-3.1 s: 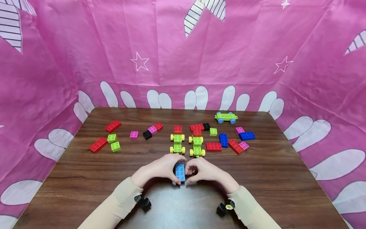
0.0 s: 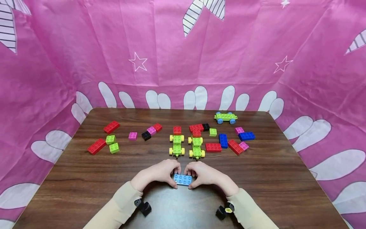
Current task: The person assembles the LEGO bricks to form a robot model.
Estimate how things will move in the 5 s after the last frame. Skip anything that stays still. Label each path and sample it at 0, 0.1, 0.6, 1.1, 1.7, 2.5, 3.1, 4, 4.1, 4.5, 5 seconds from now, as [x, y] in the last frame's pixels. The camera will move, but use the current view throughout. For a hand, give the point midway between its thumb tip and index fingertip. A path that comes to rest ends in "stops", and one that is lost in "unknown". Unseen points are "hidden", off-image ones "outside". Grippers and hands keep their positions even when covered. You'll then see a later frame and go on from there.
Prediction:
red 2x4 brick: [196, 128] [196, 128] [196, 128] [196, 128] [196, 128] [196, 128] [196, 128] [196, 124] [197, 124] [200, 118] [201, 118]
right hand: [190, 185] [190, 185] [190, 185] [194, 174] [209, 135] [206, 124] [203, 126] [201, 125] [202, 124] [205, 119] [208, 119]

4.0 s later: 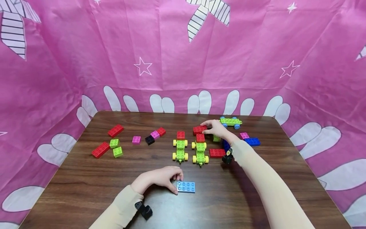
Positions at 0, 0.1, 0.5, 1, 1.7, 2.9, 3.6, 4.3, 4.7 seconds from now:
red 2x4 brick: [200, 129] [201, 128] [204, 123] [205, 123] [190, 150] [178, 173] [177, 178] [178, 182] [178, 183]
left hand: [183, 190] [183, 190] [183, 190] [183, 190] [182, 176] [179, 175] [178, 181] [179, 187] [178, 188]
right hand: [205, 129] [206, 128] [210, 123] [212, 123] [196, 150] [182, 175] [185, 181] [185, 185] [185, 186]

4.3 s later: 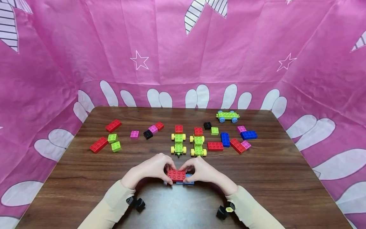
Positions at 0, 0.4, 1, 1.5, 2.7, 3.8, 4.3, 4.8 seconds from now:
right hand: [184, 179] [184, 179] [184, 179] [184, 179] [184, 181] [209, 148] [217, 146] [215, 146]

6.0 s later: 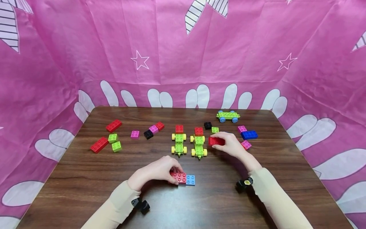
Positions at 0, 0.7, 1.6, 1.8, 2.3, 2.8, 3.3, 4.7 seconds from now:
red 2x4 brick: [216, 141] [208, 155] [196, 172] stops
right hand: [216, 142] [206, 157] [194, 176] stops

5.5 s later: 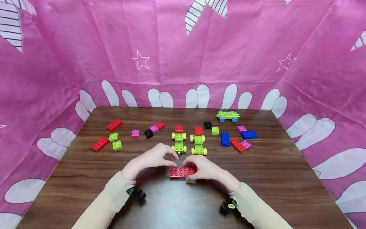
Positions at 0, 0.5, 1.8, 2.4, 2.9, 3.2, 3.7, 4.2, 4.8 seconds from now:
red 2x4 brick: [178, 172] [178, 172] [178, 172] [177, 172] [178, 165] [179, 157] [181, 145] [177, 137] [176, 138]
red 2x4 brick: [192, 171] [189, 171] [189, 171] [188, 171] [189, 164] [191, 157] [192, 145] [188, 138] [186, 137]
green car base with yellow wheels and red block: [179, 141] [179, 141] [179, 141] [178, 143] [174, 147] [172, 150] [172, 156] stops
left hand: [180, 164] [178, 141] [183, 133] [182, 135] [178, 140] [176, 143] stops
right hand: [187, 174] [182, 176] [182, 176] [181, 175] [181, 169] [183, 160] [184, 147] [181, 140] [179, 141]

